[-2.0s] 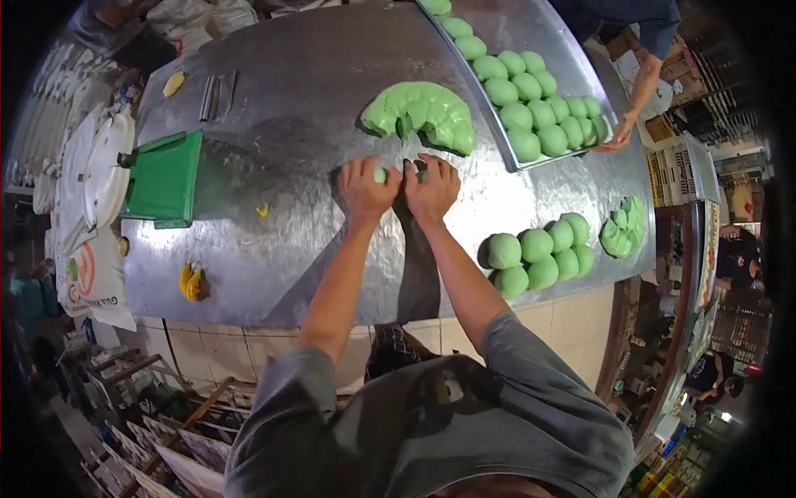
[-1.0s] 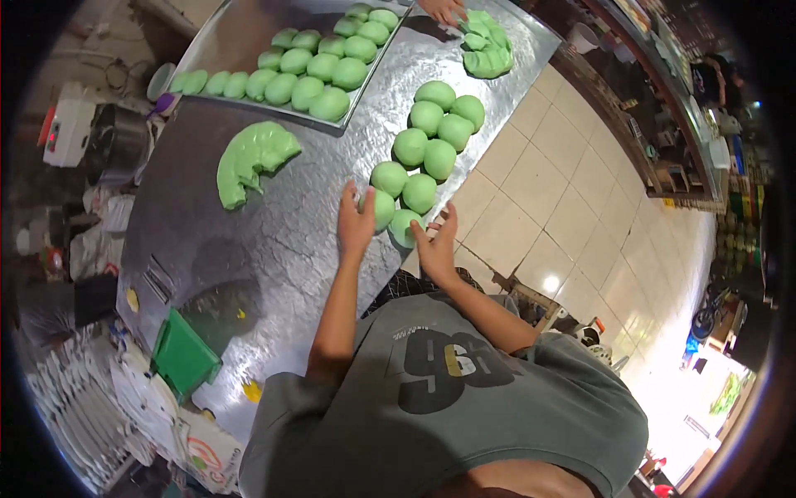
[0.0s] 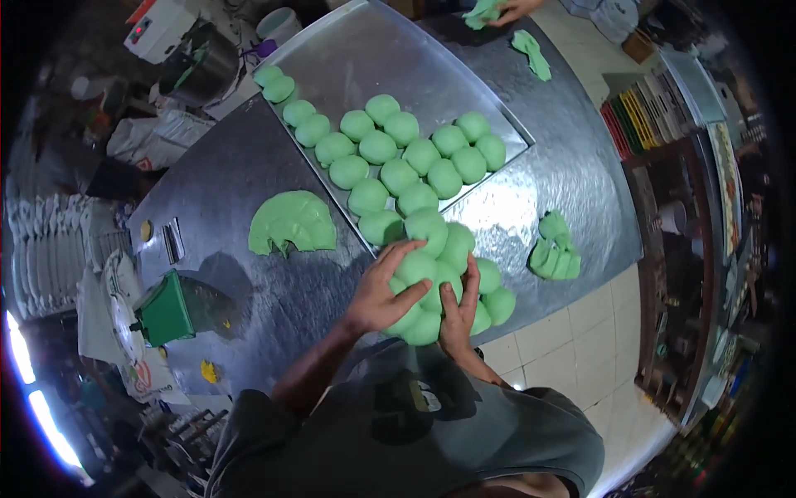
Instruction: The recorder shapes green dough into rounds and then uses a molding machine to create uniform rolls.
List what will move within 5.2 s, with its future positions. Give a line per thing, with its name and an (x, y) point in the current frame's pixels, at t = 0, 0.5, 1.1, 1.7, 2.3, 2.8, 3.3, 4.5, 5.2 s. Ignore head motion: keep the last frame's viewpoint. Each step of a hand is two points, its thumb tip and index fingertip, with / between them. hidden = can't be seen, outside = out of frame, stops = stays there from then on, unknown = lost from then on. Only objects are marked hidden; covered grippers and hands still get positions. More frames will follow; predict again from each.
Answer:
large cluster of green dough balls: (427, 271) (349, 40) (298, 58) stops
cluster of four green dough balls: (489, 296) hidden hidden (476, 294) (453, 242) (340, 84) stops
large green dough mass: (292, 220) (292, 220) (292, 220) (292, 220) (292, 220) (292, 220) (292, 220) (292, 220) (313, 237)
left hand: (426, 284)/(422, 244) (310, 67)/(255, 13) (415, 279)/(411, 263) (467, 332)/(434, 303) (450, 281)/(429, 240) (313, 151)/(287, 137) (284, 283)/(272, 278) (256, 378)/(245, 367) (310, 247)/(316, 226)
right hand: (442, 283)/(464, 254) (384, 48)/(411, 41) (388, 139)/(389, 132) (504, 284)/(517, 258) (473, 230)/(461, 213) (353, 66)/(354, 57) (428, 309)/(432, 301) (305, 260)/(327, 254) (303, 322)/(308, 324)

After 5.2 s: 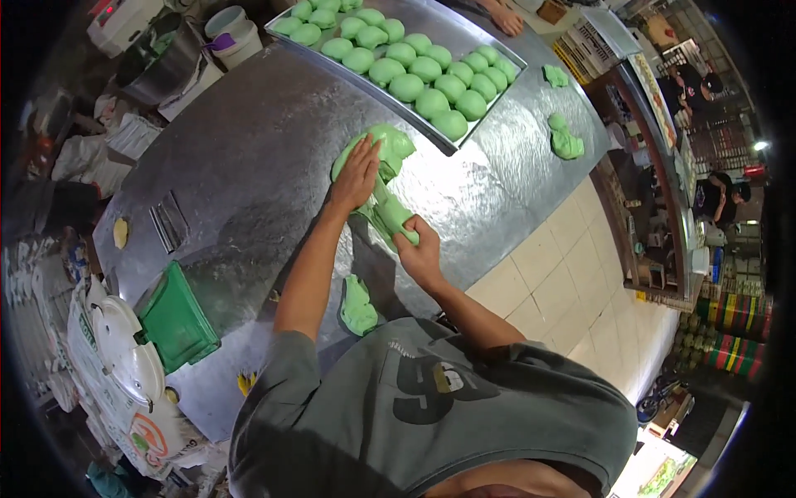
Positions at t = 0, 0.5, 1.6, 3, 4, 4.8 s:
green dough portion: (357, 306) (363, 302) (390, 317) (401, 298) (387, 248) (399, 246)
green dough portion: (396, 220) (483, 236) (494, 229) (475, 235) (439, 205) (423, 208)
left hand: (379, 163)/(378, 143) (371, 303)/(350, 288) (390, 303)/(364, 307) (392, 276)/(378, 289) (389, 245)/(365, 242) (394, 238)/(377, 242)
right hand: (402, 234)/(410, 233) (498, 249)/(508, 236) (475, 241)/(481, 219) (470, 232)/(473, 229) (427, 219)/(431, 190) (417, 218)/(418, 194)

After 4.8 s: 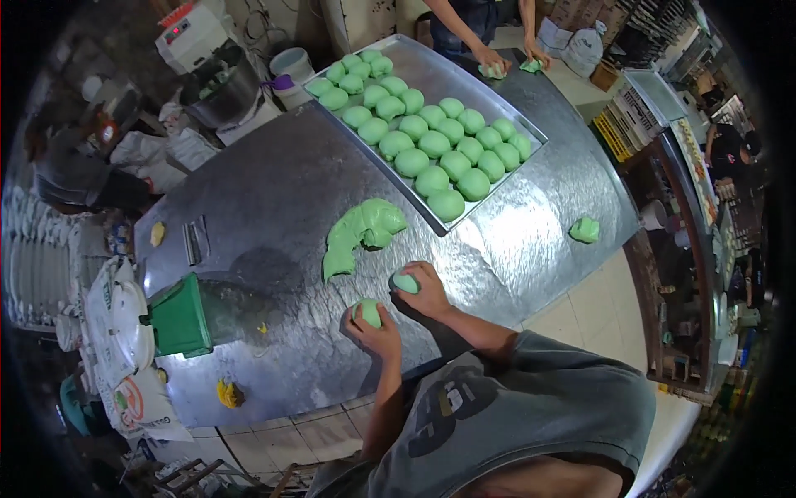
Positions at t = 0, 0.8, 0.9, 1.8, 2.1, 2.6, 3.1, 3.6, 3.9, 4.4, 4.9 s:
large green dough mass: (361, 228) (361, 228) (361, 228) (367, 225) (359, 259) (371, 245) (412, 274) (511, 317) (581, 248) (614, 164) (661, 93)
green dough portion: hidden hidden hidden hidden hidden (378, 317) (387, 266) (354, 320) (338, 357) (350, 349) (345, 349)
bunch of green dough rounds: hidden (508, 52) (488, 60) hidden hidden hidden hidden hidden hidden hidden hidden
left hand: (372, 305)/(355, 305) (375, 345)/(368, 342) (386, 347)/(381, 346) (356, 262)/(343, 250) (334, 361)/(328, 355) (360, 316)/(357, 287) (379, 252)/(390, 235) (341, 321)/(347, 295) (332, 356)/(327, 342) (344, 347)/(341, 334) (339, 348)/(337, 336)
right hand: (399, 290)/(404, 268) (508, 65)/(523, 51) (493, 68)/(502, 54) (411, 258)/(421, 221) (386, 246)/(384, 209) (388, 247)/(399, 220) (470, 310)/(471, 301) (558, 325)/(571, 302) (642, 243)/(645, 196) (670, 164)/(683, 151) unknown

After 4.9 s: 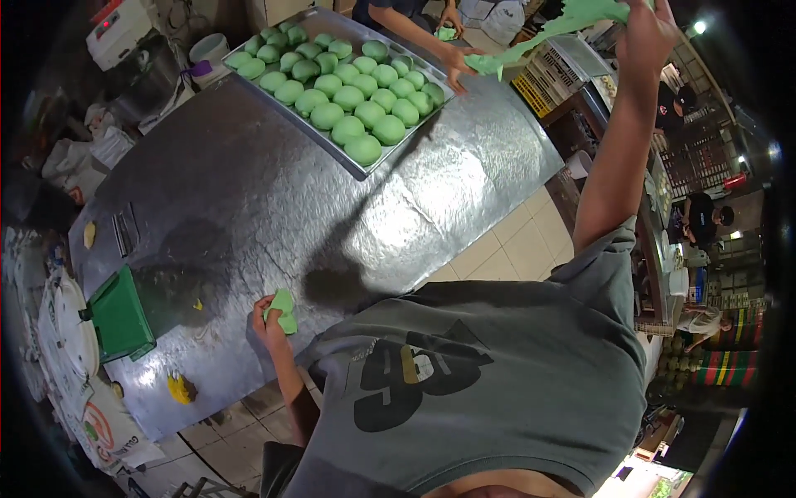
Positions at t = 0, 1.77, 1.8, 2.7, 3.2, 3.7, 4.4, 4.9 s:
green dough portion: (282, 311) (291, 292) (291, 294) (340, 283) (363, 269) (351, 264) (330, 268) (367, 259)
green dough portion: hidden (436, 186) (453, 162) (461, 160) (456, 178) (461, 155) (487, 150) (463, 183)
left hand: (276, 311)/(272, 299) (302, 291)/(288, 294) (308, 291)/(292, 294) (343, 274)/(322, 284) (375, 259)/(359, 275) (343, 248)/(335, 262) (337, 260)/(336, 266) (351, 235)/(347, 243)
right hand: outside (447, 162)/(431, 172) (462, 151)/(450, 159) (454, 148)/(457, 152) (449, 176)/(452, 176) (457, 152)/(462, 159) (485, 139)/(483, 147) (449, 166)/(453, 173)

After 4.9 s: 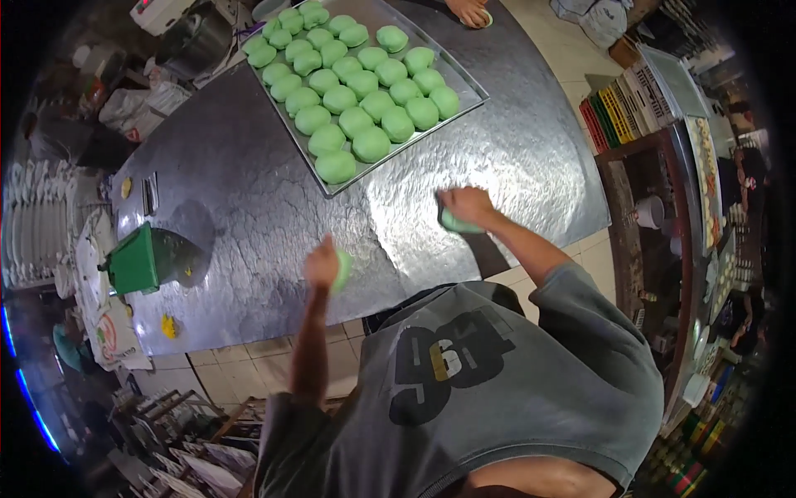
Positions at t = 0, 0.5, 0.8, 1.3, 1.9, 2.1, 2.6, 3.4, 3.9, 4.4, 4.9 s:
green dough portion: (338, 269) (291, 221) (294, 202) (309, 259) (292, 218) (303, 224) (355, 247) (568, 310) (598, 234) (594, 150) (515, 49)
green dough portion: (459, 218) (452, 165) (449, 159) (450, 232) (427, 175) (428, 183) (409, 240) (565, 334) (605, 260) (609, 171) (534, 66)
left hand: (327, 243)/(325, 247) (299, 210)/(286, 207) (306, 190)/(286, 189) (325, 259)/(293, 258) (313, 202)/(271, 212) (318, 211)/(276, 212) (365, 252)/(344, 233) (566, 299)/(558, 289) (603, 233)/(587, 226) (590, 149)/(590, 147) (513, 43)/(504, 37)
right hand: (444, 195)/(455, 202) (454, 149)/(457, 146) (428, 164)/(447, 143) (447, 240)/(459, 215) (406, 184)/(441, 158) (411, 183)/(439, 157) (403, 258)/(410, 232) (562, 330)/(558, 300) (617, 230)/(603, 226) (627, 186)/(621, 190) (610, 159)/(606, 164)

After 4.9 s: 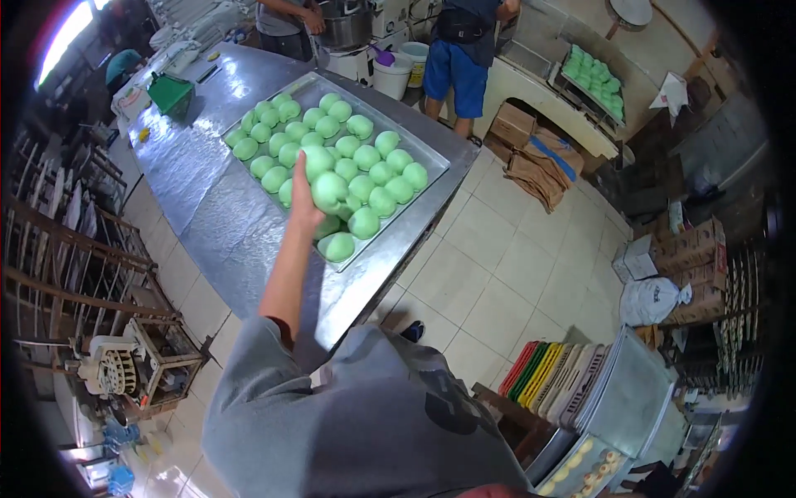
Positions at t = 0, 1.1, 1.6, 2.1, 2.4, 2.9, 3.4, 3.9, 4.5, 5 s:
left hand: (300, 152)/(326, 152) (340, 84)/(338, 92) (591, 212)/(593, 211) (524, 215)/(518, 211) (551, 218)/(543, 215) (646, 216)/(642, 218) (600, 219)/(594, 222) (606, 222)/(601, 224) (609, 199)/(607, 205) (621, 202)/(617, 207)
right hand: (466, 393)/(461, 395) (510, 315)/(509, 319) (544, 298)/(538, 301) (541, 311)/(543, 315) (567, 302)/(560, 308) (630, 287)/(626, 289) (629, 292)/(626, 294) (646, 225)/(645, 228) (633, 203)/(630, 204) (627, 183)/(624, 186)

